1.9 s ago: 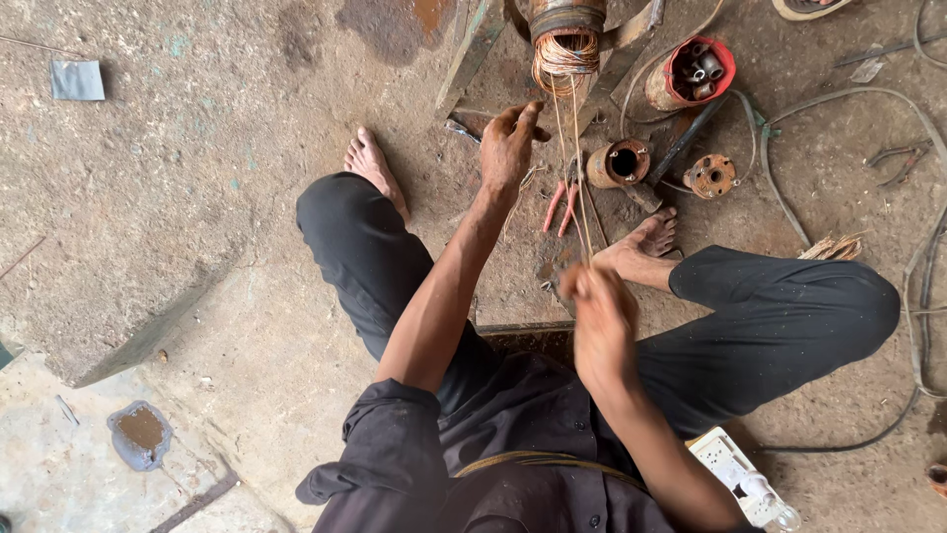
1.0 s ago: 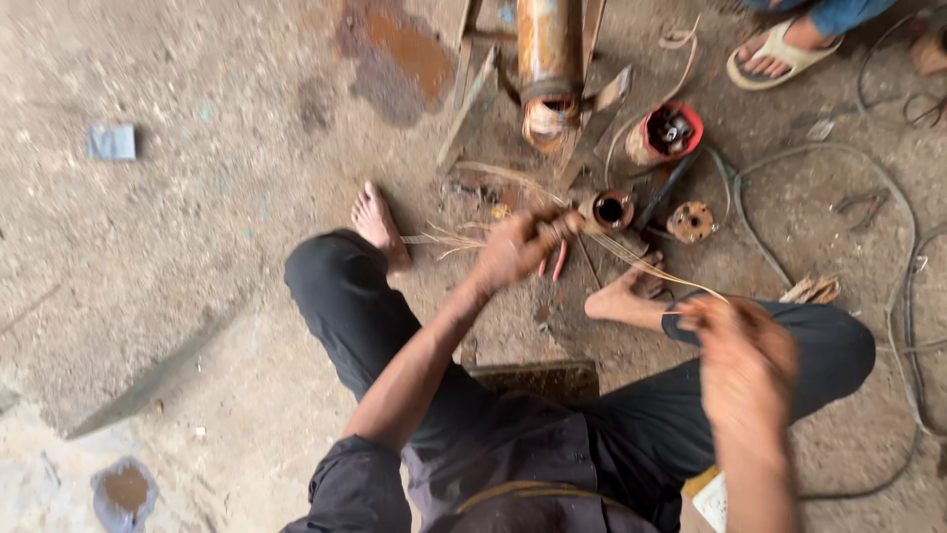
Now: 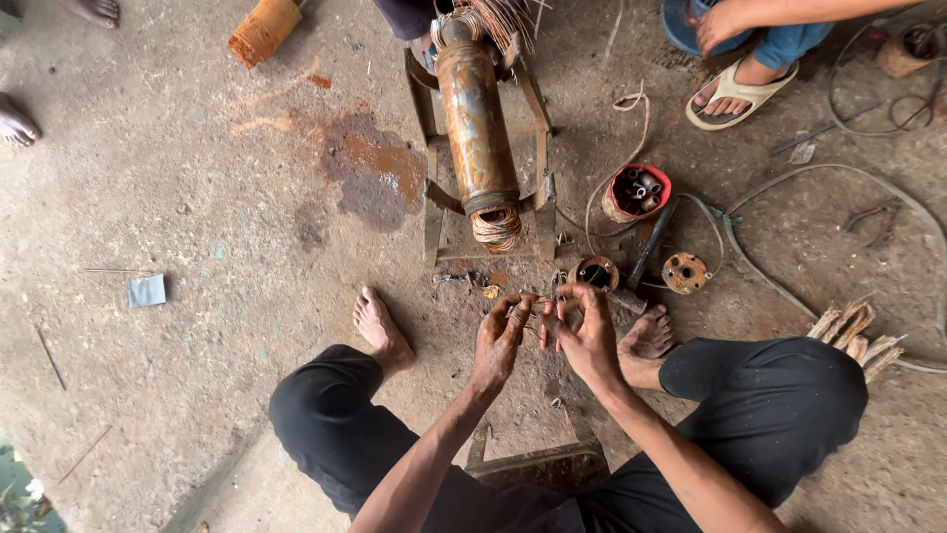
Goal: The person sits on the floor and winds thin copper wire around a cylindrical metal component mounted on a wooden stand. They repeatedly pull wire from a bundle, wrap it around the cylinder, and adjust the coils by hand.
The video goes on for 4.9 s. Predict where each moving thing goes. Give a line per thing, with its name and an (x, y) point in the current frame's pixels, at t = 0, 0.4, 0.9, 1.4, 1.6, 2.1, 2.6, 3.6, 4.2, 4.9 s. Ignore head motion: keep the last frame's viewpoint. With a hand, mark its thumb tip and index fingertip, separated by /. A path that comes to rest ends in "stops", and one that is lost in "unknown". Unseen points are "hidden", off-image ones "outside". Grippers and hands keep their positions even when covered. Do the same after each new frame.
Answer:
bunch of copper wire strands: (540, 306) (536, 292) (545, 300) (534, 327) (536, 334) (506, 319) (508, 320) (509, 311) (504, 312) (516, 301)
left hand: (527, 303)/(531, 296) (533, 298)/(535, 278) (526, 312)/(527, 297) (532, 322)/(542, 315) (529, 333)/(540, 330) (502, 314)/(511, 303) (503, 309)/(504, 292) (497, 295)/(506, 317) (504, 299)/(505, 328) (498, 287)/(504, 322)
right hand: (547, 318)/(558, 295) (551, 306)/(544, 290) (580, 298)/(575, 288) (527, 374)/(524, 305) (508, 369)/(501, 322) (497, 347)/(491, 334) (522, 319)/(523, 339) (519, 300)/(525, 317) (518, 312)/(504, 314) (532, 291)/(532, 315)

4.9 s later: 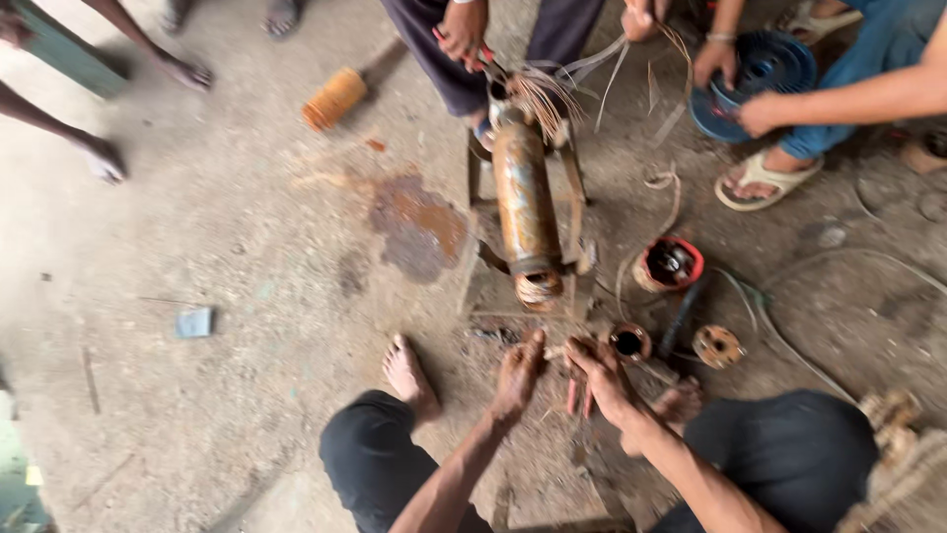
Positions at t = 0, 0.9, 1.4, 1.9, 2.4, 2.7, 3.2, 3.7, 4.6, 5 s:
bunch of copper wire strands: (555, 352) (570, 347) (592, 348) (602, 342) (590, 358) (534, 373) (513, 389) (526, 402) (526, 355) (533, 370)
left hand: (537, 338)/(540, 373) (529, 339)/(527, 371) (506, 341)/(501, 371) (502, 342)/(492, 373) (510, 342)/(506, 333) (532, 346)/(538, 361) (507, 354)/(506, 353) (533, 341)/(534, 334) (536, 342)/(533, 359) (539, 350)/(532, 375)
right hand: (574, 343)/(572, 367) (610, 331)/(617, 356) (652, 329)/(641, 352) (664, 330)/(645, 339) (608, 341)/(603, 352) (548, 372)/(541, 351) (524, 318)/(523, 314) (504, 348)/(505, 345) (596, 363)/(579, 317) (598, 389)/(570, 343)

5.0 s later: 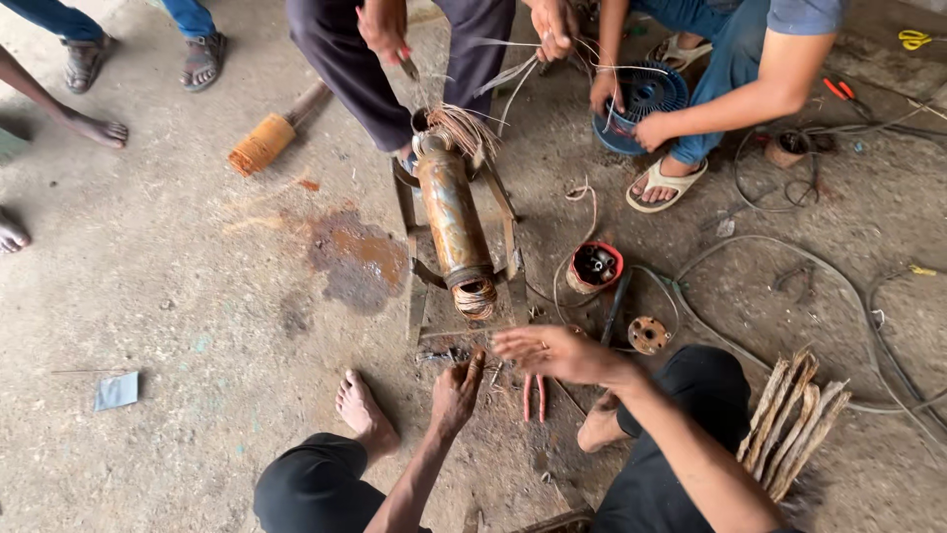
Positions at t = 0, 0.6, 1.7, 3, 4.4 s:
bunch of copper wire strands: (476, 376) (484, 375) (440, 357) (454, 378) (438, 398)
left hand: (479, 355)/(478, 382) (483, 358)/(485, 372) (447, 350)/(452, 353) (473, 353)/(478, 368) (475, 350)/(479, 366)
right hand: (522, 372)/(496, 337) (507, 377)/(507, 379) (529, 370)/(525, 356) (482, 314)/(485, 307) (466, 323)/(471, 317)

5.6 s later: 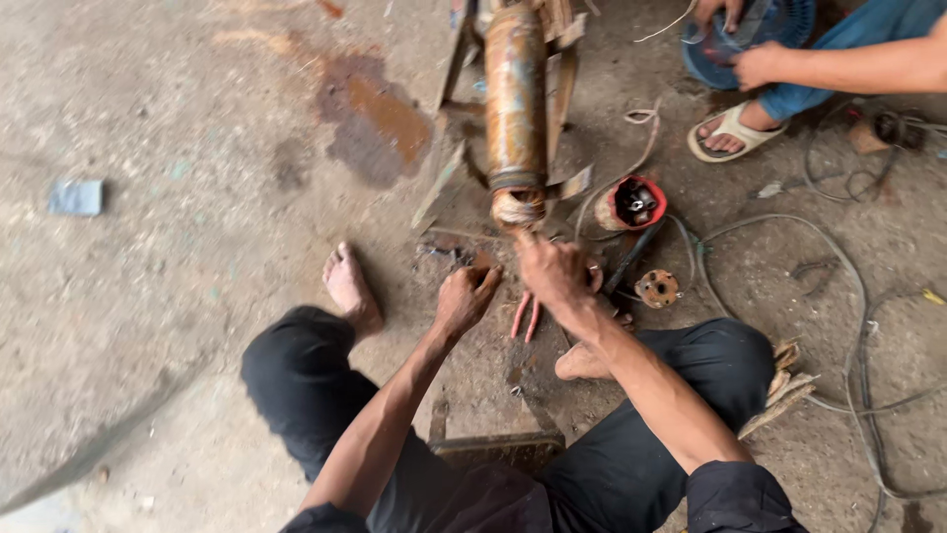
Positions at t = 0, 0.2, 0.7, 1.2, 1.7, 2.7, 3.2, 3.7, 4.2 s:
bunch of copper wire strands: (473, 286) (480, 275) hidden hidden hidden (452, 315) (458, 295) (455, 295) (469, 295)
left hand: (498, 268)/(493, 286) (503, 266)/(494, 290) (516, 274)/(507, 297) (528, 279)/(513, 284) (519, 269)/(512, 284) (529, 265)/(521, 273) (540, 250)/(531, 255) (524, 247)/(519, 268) (517, 221)/(492, 237)
right hand: (522, 243)/(520, 230) (514, 244)/(517, 233) (512, 251)/(515, 241) (529, 272)/(519, 241) (511, 257)/(512, 244) (513, 229)/(519, 219) (524, 218)/(532, 213) (531, 213)/(535, 205) (539, 222)/(545, 216)

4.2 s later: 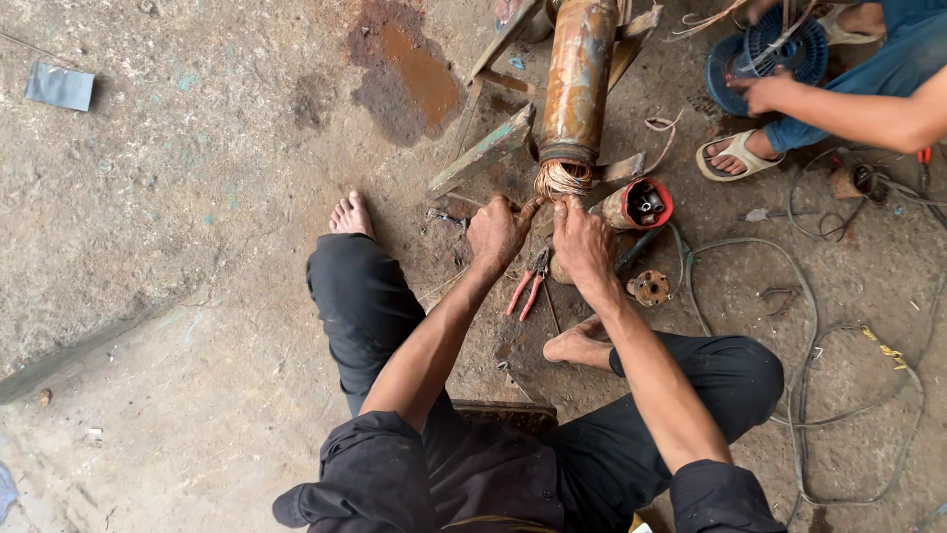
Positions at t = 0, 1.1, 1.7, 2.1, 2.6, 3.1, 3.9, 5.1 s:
bunch of copper wire strands: (476, 264) (530, 270) (534, 262) (472, 281) (494, 258) (492, 216) (495, 196) (492, 219)
bunch of copper wire strands: hidden (564, 206) (565, 226) (568, 228) (569, 225) (571, 227) (571, 215) (561, 220)
left hand: (543, 199)/(510, 212) (553, 201)/(545, 217) (553, 200)/(546, 214) (540, 214)/(531, 226) (547, 219)/(541, 201) (546, 207)/(539, 229) (545, 211)/(518, 194) (558, 211)/(555, 203)
right hand: (561, 206)/(565, 202) (562, 221)/(564, 215) (562, 247)/(560, 254) (567, 249)/(566, 253) (568, 249)/(565, 246) (569, 251)/(568, 243) (561, 224)/(576, 197) (556, 231)/(572, 208)

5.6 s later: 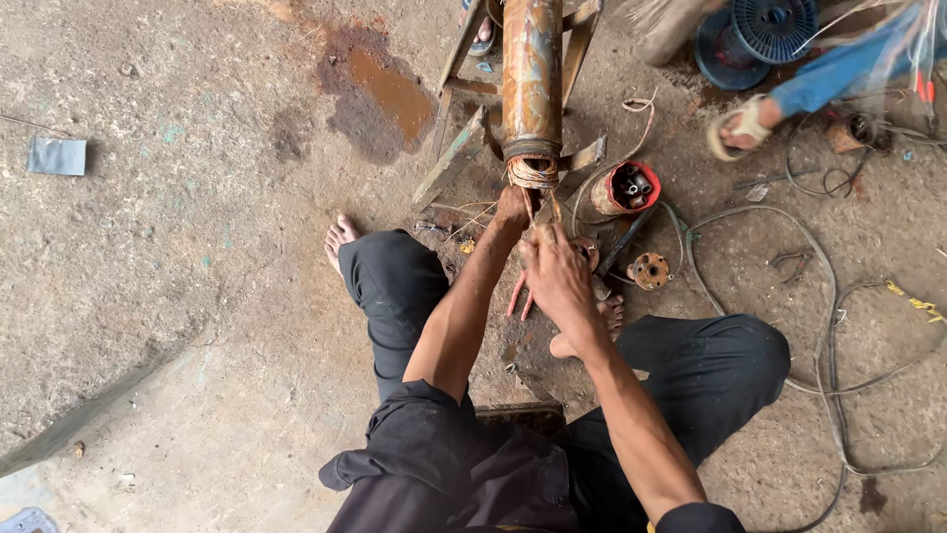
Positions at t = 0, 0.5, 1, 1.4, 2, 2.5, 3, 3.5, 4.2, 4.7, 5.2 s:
bunch of copper wire strands: (542, 216) (547, 223) (551, 231) (556, 242) (568, 272) (606, 371) (783, 411) (589, 322) (515, 256) (520, 251) (530, 255)
left hand: (534, 205)/(535, 201) (539, 190)/(541, 191) (534, 194)/(532, 197) (531, 174)/(533, 185) (536, 197)/(540, 185) (517, 164)/(526, 187) (490, 238)/(483, 229) (480, 233)/(465, 217) (531, 239)/(530, 244) (522, 232)/(524, 241) (540, 246)/(539, 240)
right hand: (532, 238)/(539, 244) (544, 251)/(540, 249) (562, 272)/(552, 268) (562, 289)/(555, 292) (580, 350)/(574, 352) (685, 469)/(673, 463) outside/(906, 491) (634, 354)/(597, 351) (515, 282)/(505, 276) (520, 267)/(515, 249) (519, 269)/(526, 257)

